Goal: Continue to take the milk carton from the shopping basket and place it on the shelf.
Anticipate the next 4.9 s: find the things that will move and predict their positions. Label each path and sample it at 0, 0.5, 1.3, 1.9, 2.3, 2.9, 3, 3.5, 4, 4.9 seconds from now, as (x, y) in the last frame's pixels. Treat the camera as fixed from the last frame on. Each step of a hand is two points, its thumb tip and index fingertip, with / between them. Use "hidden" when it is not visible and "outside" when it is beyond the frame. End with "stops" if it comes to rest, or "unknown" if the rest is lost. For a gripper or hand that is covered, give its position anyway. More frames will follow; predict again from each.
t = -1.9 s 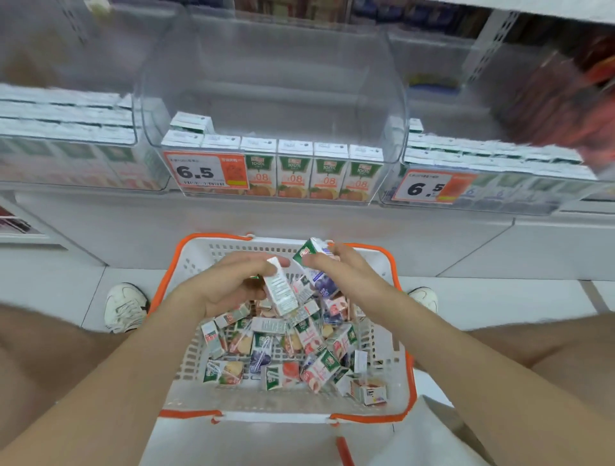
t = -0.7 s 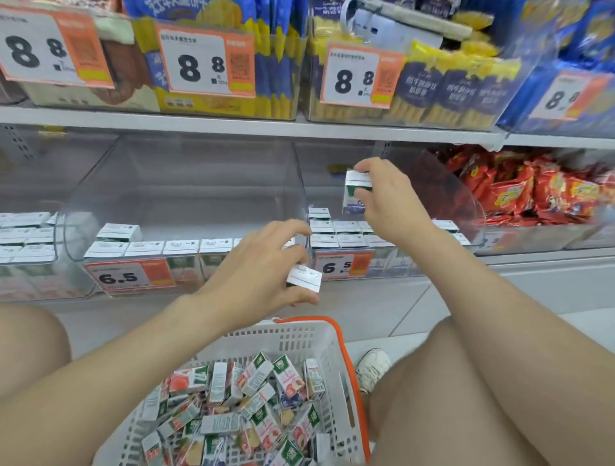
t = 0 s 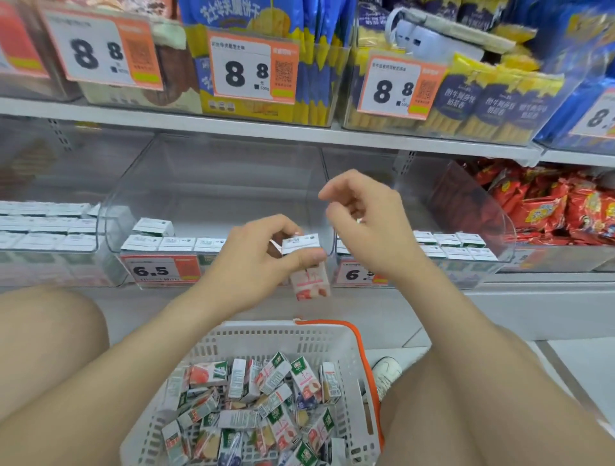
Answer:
pink peach drink carton: (307, 267) (206, 259) outside outside outside stops
pink peach drink carton: (174, 390) (174, 390) (174, 390) (174, 390) (174, 390) hidden hidden hidden hidden (191, 361)
pink peach drink carton: (274, 373) (274, 373) hidden hidden hidden hidden hidden hidden (256, 387) (227, 337)
left hand: (329, 251)/(304, 245) (205, 219)/(205, 225) outside outside (57, 311)/(45, 295) (170, 406)/(187, 386) (170, 407)/(189, 372) (164, 405)/(179, 374) (169, 418)/(205, 376) (181, 349)/(195, 333)
right hand: (337, 208)/(322, 199) (206, 250)/(208, 212) outside outside (51, 282)/(59, 294) (267, 367)/(268, 372) (282, 368)/(268, 363) (292, 385)/(267, 362) (250, 401)/(255, 373) (243, 347)/(218, 323)

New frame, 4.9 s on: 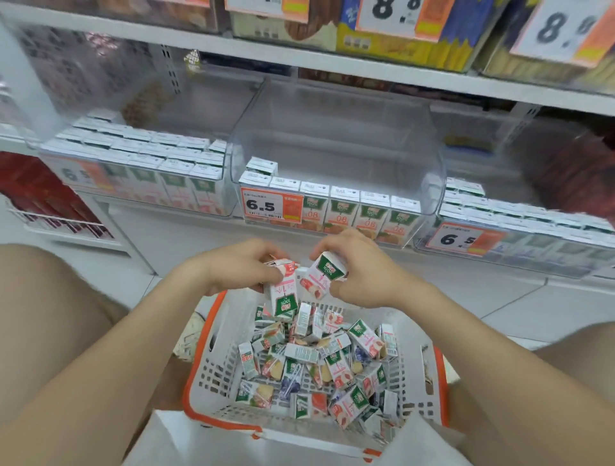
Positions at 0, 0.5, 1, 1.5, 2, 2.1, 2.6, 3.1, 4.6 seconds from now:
pink peach drink carton: (283, 291) (319, 215) (278, 167) (112, 97) (89, 106) (92, 105) (130, 103) hidden hidden
pink peach drink carton: (322, 275) (344, 242) (331, 191) (162, 108) (123, 109) (123, 110) (125, 115) (126, 120) (126, 120)
left hand: (280, 278)/(291, 268) (311, 238)/(328, 219) (287, 160)/(276, 145) (108, 98)/(78, 87) (71, 120)/(50, 94) (72, 121)/(56, 94) (95, 98)/(91, 77) (142, 155)/(127, 144) (250, 345)/(275, 321)
right hand: (336, 286)/(315, 261) (353, 234)/(338, 216) (331, 194)/(337, 164) (171, 124)/(161, 90) (128, 115)/(136, 114) (136, 121)/(141, 125) (121, 102)/(117, 85) (158, 129)/(160, 130) (317, 359)/(304, 348)

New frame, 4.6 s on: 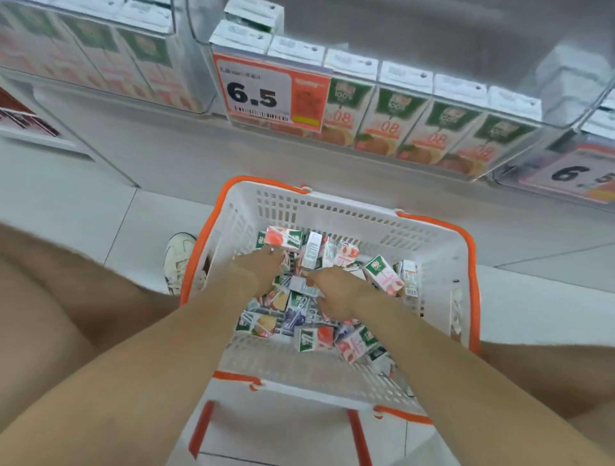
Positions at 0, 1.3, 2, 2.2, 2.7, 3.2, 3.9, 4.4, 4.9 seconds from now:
orange drink carton: hidden (290, 262) outside outside (311, 32) hidden hidden hidden (304, 25)
pink peach drink carton: (304, 286) (345, 256) outside outside outside outside outside outside outside
left hand: (251, 278)/(280, 250) (276, 244)/(284, 230) outside outside (254, 24)/(300, 22) outside outside outside (247, 239)/(242, 226)
right hand: (326, 299)/(312, 285) (348, 251)/(353, 216) (463, 36)/outside (451, 7)/outside outside outside outside outside (324, 220)/(309, 227)

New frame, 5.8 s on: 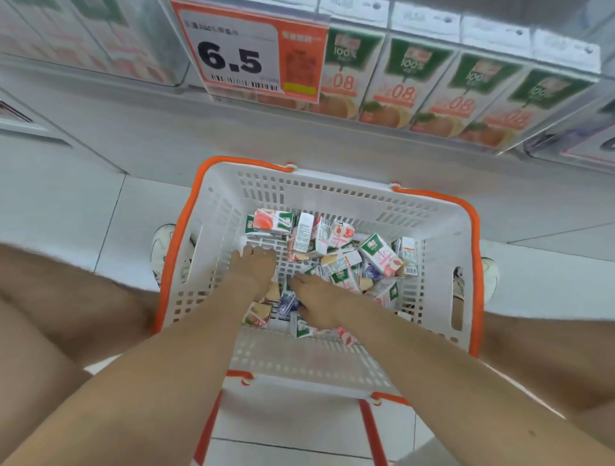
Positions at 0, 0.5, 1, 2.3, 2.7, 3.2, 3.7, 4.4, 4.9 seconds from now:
orange drink carton: (273, 290) (271, 287) (270, 274) outside outside outside outside outside outside
purple grape drink carton: (288, 302) (286, 319) (319, 276) outside outside outside outside stops
left hand: (250, 282)/(267, 257) (261, 287)/(270, 264) (283, 290)/(270, 258) outside outside outside outside (317, 36)/(296, 0) (324, 217)/(307, 205)
right hand: (305, 307)/(298, 287) (292, 311)/(292, 287) (328, 260)/(326, 244) outside outside outside outside outside (430, 164)/(406, 195)

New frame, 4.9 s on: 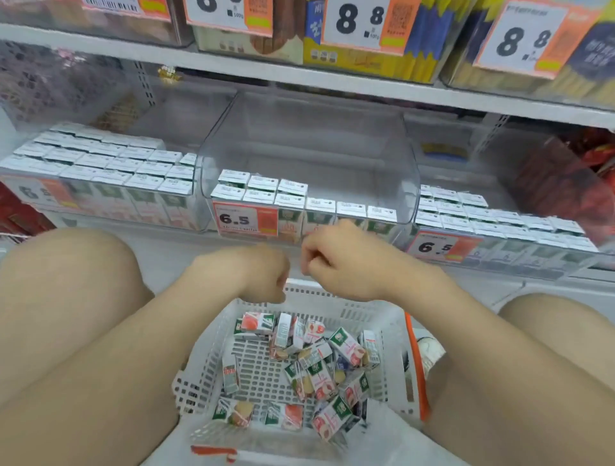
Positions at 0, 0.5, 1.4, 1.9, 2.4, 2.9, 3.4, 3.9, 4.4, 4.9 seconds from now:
pink peach drink carton: (283, 415) (283, 415) (287, 423) (299, 391) (325, 321) (302, 214) (295, 205) (303, 182) (284, 182) (154, 113)
orange drink carton: (380, 442) (380, 442) (383, 436) (350, 368) (361, 303) (360, 167) (322, 189) stops
left hand: (282, 294)/(272, 288) (300, 381)/(295, 374) (275, 413)/(285, 395) (287, 391)/(297, 376) (334, 309)/(326, 299) (315, 199)/(304, 195) (306, 174)/(296, 186) (292, 135)/(287, 166) (262, 149)/(282, 155) (168, 187)/(167, 166)
right hand: (320, 257)/(316, 273) (362, 373)/(358, 378) (361, 434)/(366, 415) (339, 351)/(336, 347) (355, 293)/(354, 282) (363, 176)/(366, 144) (328, 189)/(317, 177) (288, 202)/(301, 154) (287, 167)/(287, 150) (157, 129)/(158, 98)

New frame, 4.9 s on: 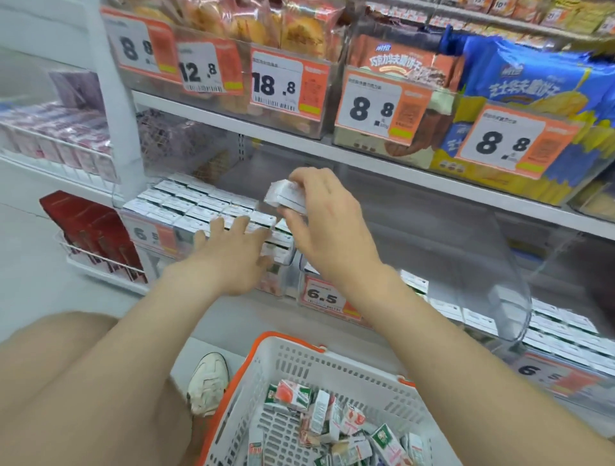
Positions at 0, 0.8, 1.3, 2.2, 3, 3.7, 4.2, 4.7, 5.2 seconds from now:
pink peach drink carton: (286, 196) (277, 207) (272, 211) stops
orange drink carton: (256, 448) (256, 448) (256, 448) hidden (289, 407) (349, 384) (398, 352) (415, 254) (441, 263)
orange drink carton: outside outside outside outside (286, 465) (387, 398) (455, 341) (463, 278) (468, 300)
left hand: (268, 256)/(267, 233) (249, 277)/(260, 242) (288, 431)/(295, 428) (266, 446)/(265, 446) (291, 426)/(299, 399) (381, 354)/(354, 351) (427, 297)/(398, 338) (419, 257)/(412, 246) (451, 258)/(428, 231)
right hand: (285, 210)/(294, 184) (277, 205)/(271, 201) (333, 426)/(331, 431) outside outside (366, 411)/(374, 387) (448, 312)/(433, 329) (468, 285)/(462, 265) (471, 274)/(460, 223)

